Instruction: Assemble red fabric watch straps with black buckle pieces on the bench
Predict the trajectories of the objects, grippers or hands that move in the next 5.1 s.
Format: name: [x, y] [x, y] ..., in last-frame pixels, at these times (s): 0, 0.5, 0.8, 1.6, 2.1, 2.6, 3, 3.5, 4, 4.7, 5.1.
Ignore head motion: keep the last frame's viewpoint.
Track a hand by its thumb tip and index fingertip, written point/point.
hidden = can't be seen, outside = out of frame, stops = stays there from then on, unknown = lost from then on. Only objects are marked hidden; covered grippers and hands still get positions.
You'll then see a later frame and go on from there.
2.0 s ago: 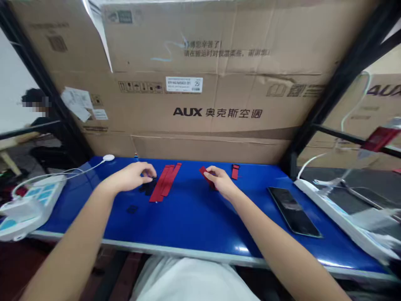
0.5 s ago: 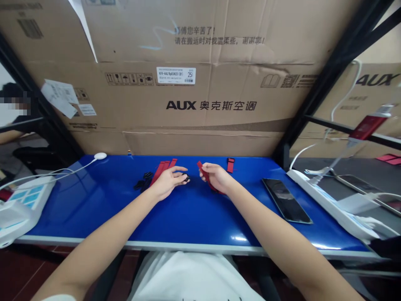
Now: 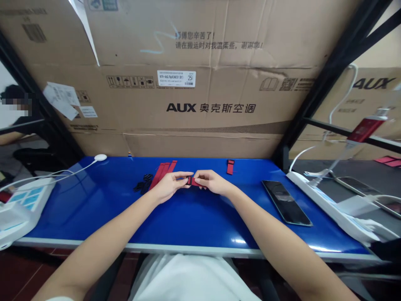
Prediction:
red fabric watch strap: [194, 181] [198, 183] [194, 184] [189, 173] [188, 174] [189, 176] [188, 176] [186, 174] stops
black buckle piece: [189, 181] [191, 183] [191, 183] [179, 174] [188, 170] hidden hidden hidden hidden hidden hidden
left hand: [191, 181]/[192, 174] [195, 185]/[194, 180] [195, 184]/[194, 180] [180, 172]/[178, 170] [187, 169]/[183, 169] [190, 172]/[189, 171] [191, 174]/[190, 171] [188, 172]/[185, 177] [189, 172]/[185, 178] [190, 172]/[188, 173] [188, 171]/[187, 172]
right hand: [194, 181]/[197, 183] [194, 176]/[195, 179] [197, 182]/[200, 184] [202, 174]/[203, 175] [190, 177]/[191, 183] [190, 175]/[194, 180] [193, 178]/[192, 180] [189, 175]/[190, 180] [190, 175]/[191, 179] [191, 175]/[196, 172] [189, 175]/[194, 173]

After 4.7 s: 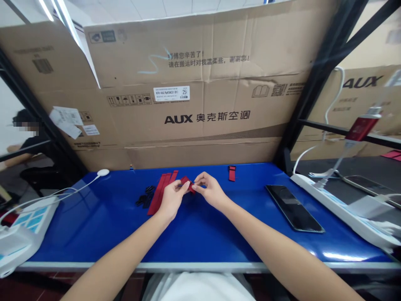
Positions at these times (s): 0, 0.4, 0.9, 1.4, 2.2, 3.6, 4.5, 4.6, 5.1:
red fabric watch strap: [188, 185] [187, 185] [191, 186] [195, 188] [198, 189] [196, 186] [196, 186] [196, 186] [214, 173]
black buckle piece: hidden hidden hidden [190, 185] [198, 181] [195, 177] [195, 177] [195, 177] [213, 168]
left hand: [191, 182]/[190, 183] [190, 181]/[188, 183] [189, 181]/[187, 185] [191, 187]/[188, 182] [196, 202]/[202, 193] [196, 196]/[192, 184] [194, 194]/[187, 182] [190, 192]/[180, 182] [187, 193]/[180, 183]
right hand: [192, 186]/[197, 182] [191, 185]/[196, 183] [188, 189]/[188, 182] [191, 193]/[187, 184] [207, 189]/[205, 179] [199, 196]/[202, 181] [199, 196]/[202, 181] [200, 196]/[199, 182] [217, 184]/[215, 178]

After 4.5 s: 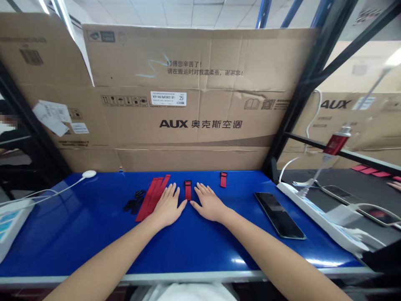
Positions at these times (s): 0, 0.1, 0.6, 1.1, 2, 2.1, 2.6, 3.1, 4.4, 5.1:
red fabric watch strap: [188, 191] [188, 191] [207, 179] [225, 180] stops
red fabric watch strap: [163, 186] [165, 181] [167, 185] [191, 201] [206, 206] [205, 204] [202, 203] [202, 202] [205, 198] [204, 203]
black buckle piece: [187, 182] [187, 182] [206, 174] [226, 174] stops
black buckle piece: hidden hidden hidden hidden [170, 190] [176, 193] [182, 197] [187, 201] hidden hidden
black buckle piece: hidden hidden hidden hidden hidden hidden hidden hidden [133, 198] [167, 195]
left hand: [186, 201]/[179, 188] [181, 199]/[172, 187] [179, 199]/[172, 189] [186, 204]/[196, 199] [174, 192]/[174, 188] [181, 196]/[182, 190] [186, 201]/[188, 188] [188, 201]/[191, 193] [135, 199]/[130, 198] [169, 193]/[169, 193]
right hand: [191, 202]/[195, 188] [192, 203]/[191, 188] [209, 191]/[207, 185] [199, 203]/[195, 197] [189, 205]/[191, 206] [189, 201]/[191, 204] [191, 199]/[195, 202] [190, 199]/[193, 203] [196, 192]/[199, 194] [189, 201]/[193, 201]

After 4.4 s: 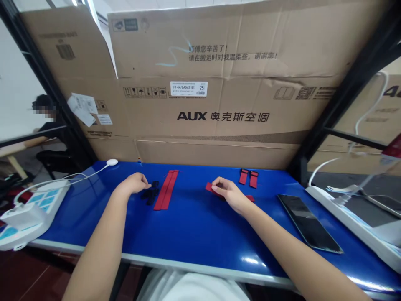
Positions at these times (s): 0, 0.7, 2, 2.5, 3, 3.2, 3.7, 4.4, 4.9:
red fabric watch strap: [227, 192] [224, 197] [206, 193] [197, 182] [203, 188] [203, 189] [201, 187] [200, 188] [203, 191]
black buckle piece: [150, 186] [183, 186] [202, 194] [185, 181] [203, 182] hidden hidden hidden hidden
left hand: [151, 187]/[147, 186] [185, 185]/[184, 184] [206, 194]/[205, 190] [184, 181]/[182, 180] [202, 181]/[195, 182] [204, 185]/[199, 182] [202, 183]/[201, 182] [203, 184]/[201, 184] [204, 187]/[203, 189]
right hand: [212, 186]/[214, 188] [205, 194]/[208, 194] [205, 189]/[208, 191] [217, 186]/[216, 184] [204, 190]/[207, 198] [204, 193]/[209, 200] [204, 190]/[206, 192] [203, 188]/[206, 188] [204, 188]/[208, 184]

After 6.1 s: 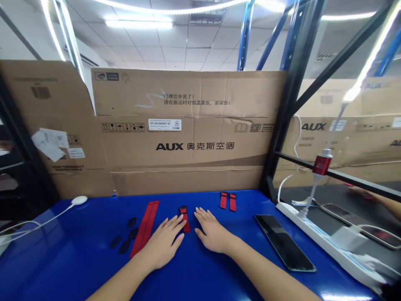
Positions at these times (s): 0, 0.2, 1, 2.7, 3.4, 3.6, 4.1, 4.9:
red fabric watch strap: [185, 221] [219, 203] stops
red fabric watch strap: [148, 227] [148, 227] [148, 227] [182, 226] [193, 231] [196, 233] [187, 227] [179, 232]
black buckle piece: [183, 210] [218, 196] stops
black buckle piece: hidden hidden hidden hidden [131, 220] [137, 214] [178, 225] [179, 229]
left hand: [183, 236]/[187, 221] [180, 232]/[177, 216] [185, 234]/[181, 217] [182, 239]/[191, 230] [135, 221]/[129, 221] [139, 215]/[137, 213] [178, 223]/[180, 215] [182, 224]/[182, 222]
right hand: [196, 230]/[194, 213] [189, 236]/[192, 213] [190, 236]/[193, 214] [202, 224]/[199, 212] [184, 233]/[187, 225] [186, 231]/[185, 228] [185, 224]/[189, 230] [186, 228]/[188, 232]

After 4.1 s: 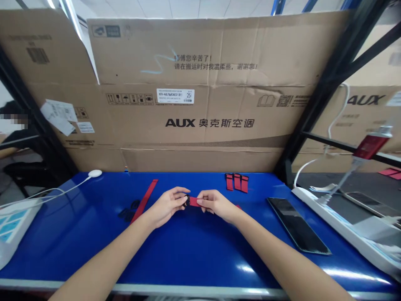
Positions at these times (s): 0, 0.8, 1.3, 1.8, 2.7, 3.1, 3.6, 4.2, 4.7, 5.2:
red fabric watch strap: [204, 203] [197, 207] [195, 207] [209, 204] [191, 199] [203, 199] [196, 200] [192, 200] [189, 202] [192, 195]
black buckle piece: hidden hidden hidden hidden [168, 190] [190, 194] [191, 196] [192, 200] [191, 201] [192, 197]
left hand: [188, 198]/[190, 191] [192, 200]/[192, 198] [194, 203]/[194, 198] [172, 196]/[172, 195] [171, 188]/[171, 186] [191, 194]/[194, 189] [192, 196]/[195, 189] [198, 203]/[198, 197] [196, 198]/[197, 196] [195, 195]/[194, 193]
right hand: [195, 200]/[199, 205] [196, 203]/[198, 207] [195, 204]/[198, 207] [198, 201]/[200, 201] [191, 194]/[194, 196] [198, 196]/[198, 198] [198, 196]/[198, 198] [196, 195]/[198, 198] [196, 199]/[200, 201] [193, 194]/[198, 196]

